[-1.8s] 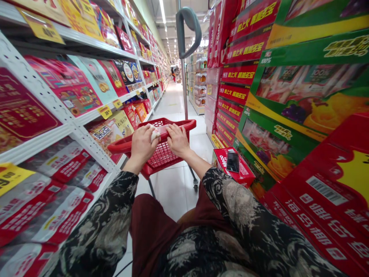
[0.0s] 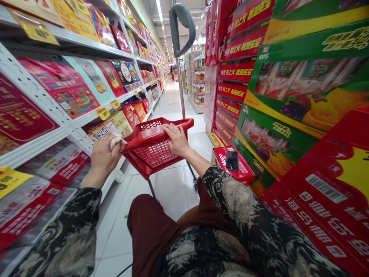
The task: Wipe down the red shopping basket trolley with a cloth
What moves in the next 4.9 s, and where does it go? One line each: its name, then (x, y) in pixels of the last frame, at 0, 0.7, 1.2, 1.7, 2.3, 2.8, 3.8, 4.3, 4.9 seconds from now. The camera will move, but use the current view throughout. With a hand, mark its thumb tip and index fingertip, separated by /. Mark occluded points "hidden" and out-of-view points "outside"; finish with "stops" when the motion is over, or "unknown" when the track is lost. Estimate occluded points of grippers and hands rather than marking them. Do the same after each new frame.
white cloth: (116, 142) (123, 140) (137, 139) (126, 142) (152, 138) (154, 138) (165, 138) (173, 137) (177, 136)
left hand: (121, 143)/(121, 138) (127, 142)/(127, 138) (139, 142)/(139, 136) (130, 143)/(129, 140) (155, 140)/(154, 136) (156, 139)/(156, 135) (166, 140)/(167, 133) (172, 141)/(174, 133) (176, 140)/(178, 132)
right hand: (171, 141)/(162, 128) (172, 141)/(162, 128) (172, 140)/(163, 127) (173, 139)/(164, 126) (177, 140)/(174, 124) (174, 139)/(167, 128) (178, 134)/(176, 130) (188, 132)/(185, 128) (192, 130)/(189, 124)

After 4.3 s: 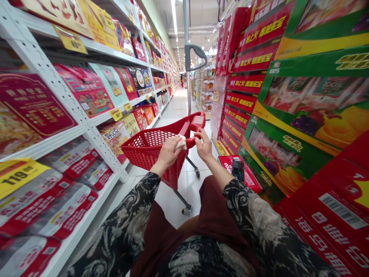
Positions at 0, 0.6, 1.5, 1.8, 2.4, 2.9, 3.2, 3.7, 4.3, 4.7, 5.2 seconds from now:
white cloth: (181, 142) (185, 142) (185, 142) (174, 146) (178, 144) (186, 142) (176, 145) (183, 142) (183, 142) (172, 144) (180, 141)
left hand: (180, 146)/(182, 138) (184, 146)/(186, 137) (184, 147)/(186, 137) (173, 149)/(174, 140) (177, 147)/(178, 138) (185, 146)/(187, 136) (175, 147)/(176, 138) (181, 145)/(184, 136) (181, 145)/(184, 136) (170, 147)/(172, 138) (178, 144)/(180, 135)
right hand: (197, 138)/(193, 134) (200, 136)/(197, 130) (199, 137)/(197, 130) (199, 137)/(197, 130) (199, 137)/(197, 130) (198, 137)/(196, 129) (198, 137)/(195, 129) (198, 137)/(196, 129) (194, 135)/(190, 129) (192, 140)/(189, 131) (190, 141)/(187, 132)

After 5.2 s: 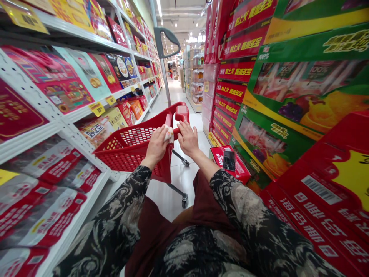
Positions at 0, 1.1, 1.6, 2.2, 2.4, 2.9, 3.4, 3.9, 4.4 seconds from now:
red shopping basket trolley: (146, 147) (145, 146) (148, 144) (142, 145) (139, 145) (145, 146) (146, 146) (147, 144) (151, 145)
white cloth: (169, 135) (164, 136) (171, 135) (166, 152) (163, 142) (166, 128) (165, 129) (165, 138) (169, 156)
left hand: (167, 138)/(169, 128) (163, 141)/(165, 132) (170, 139)/(172, 130) (165, 157)/(169, 150) (160, 146)/(160, 133) (158, 147)/(151, 129) (154, 153)/(151, 138) (153, 155)/(153, 138) (156, 155)/(157, 139)
right hand: (179, 134)/(176, 125) (184, 130)/(180, 123) (186, 130)/(183, 122) (188, 129)/(184, 122) (182, 133)/(181, 123) (167, 133)/(167, 121) (168, 137)/(160, 133) (171, 146)/(163, 142) (172, 160)/(166, 159)

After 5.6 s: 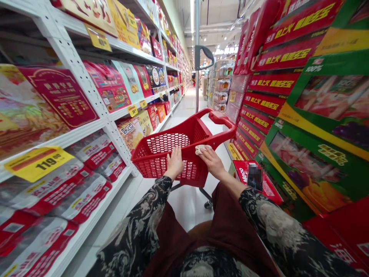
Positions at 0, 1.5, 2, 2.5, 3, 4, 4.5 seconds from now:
red shopping basket trolley: (179, 152) (179, 153) (179, 152) (179, 151) (179, 151) (185, 146) (185, 144)
white cloth: (199, 150) (206, 134) (198, 141) (195, 143) (180, 139) (162, 149) (156, 150)
left hand: (180, 161)/(180, 148) (177, 161)/(175, 149) (180, 162)/(177, 150) (196, 154)/(194, 140) (188, 144)/(184, 137) (160, 155)/(161, 145) (153, 155)/(155, 146)
right hand: (205, 160)/(198, 155) (205, 142)/(200, 135) (199, 147)/(197, 138) (196, 145)/(194, 139) (185, 141)/(184, 136) (197, 142)/(195, 141) (195, 141)/(193, 139)

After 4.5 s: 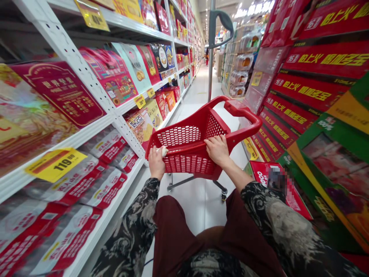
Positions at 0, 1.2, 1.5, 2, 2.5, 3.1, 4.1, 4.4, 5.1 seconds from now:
red shopping basket trolley: (195, 145) (192, 143) (193, 142) (193, 142) (191, 143) (191, 144) (192, 143) (195, 141) (196, 138)
white cloth: (163, 152) (205, 140) (191, 144) (216, 140) (206, 139) (198, 133) (229, 122) (231, 125) (221, 146)
left hand: (161, 157)/(163, 147) (200, 150)/(207, 137) (188, 151)/(192, 140) (212, 147)/(220, 140) (201, 148)/(206, 137) (198, 140)/(193, 127) (181, 157)/(180, 147) (185, 154)/(185, 145) (185, 154)/(187, 141)
right hand: (207, 144)/(205, 141) (217, 139)/(215, 130) (220, 141)/(216, 131) (222, 137)/(219, 128) (224, 141)/(218, 130) (200, 141)/(202, 128) (232, 127)/(225, 119) (232, 127)/(227, 122) (223, 151)/(218, 146)

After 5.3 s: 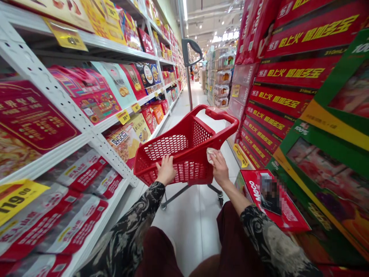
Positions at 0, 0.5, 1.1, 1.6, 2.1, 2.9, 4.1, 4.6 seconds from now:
white cloth: (210, 155) (202, 168) (188, 166) (192, 174) (184, 174) (172, 176) (161, 179) (152, 183)
left hand: (172, 169)/(174, 156) (183, 173)/(185, 155) (173, 176)/(172, 158) (165, 179)/(163, 162) (166, 181)/(165, 163) (154, 185)/(151, 167) (146, 183)/(145, 167) (141, 179)/(143, 164)
right hand: (215, 162)/(209, 154) (203, 173)/(198, 169) (191, 171)/(186, 167) (193, 176)/(189, 172) (186, 181)/(180, 177) (174, 179)/(169, 176) (163, 187)/(159, 187) (154, 189)/(150, 188)

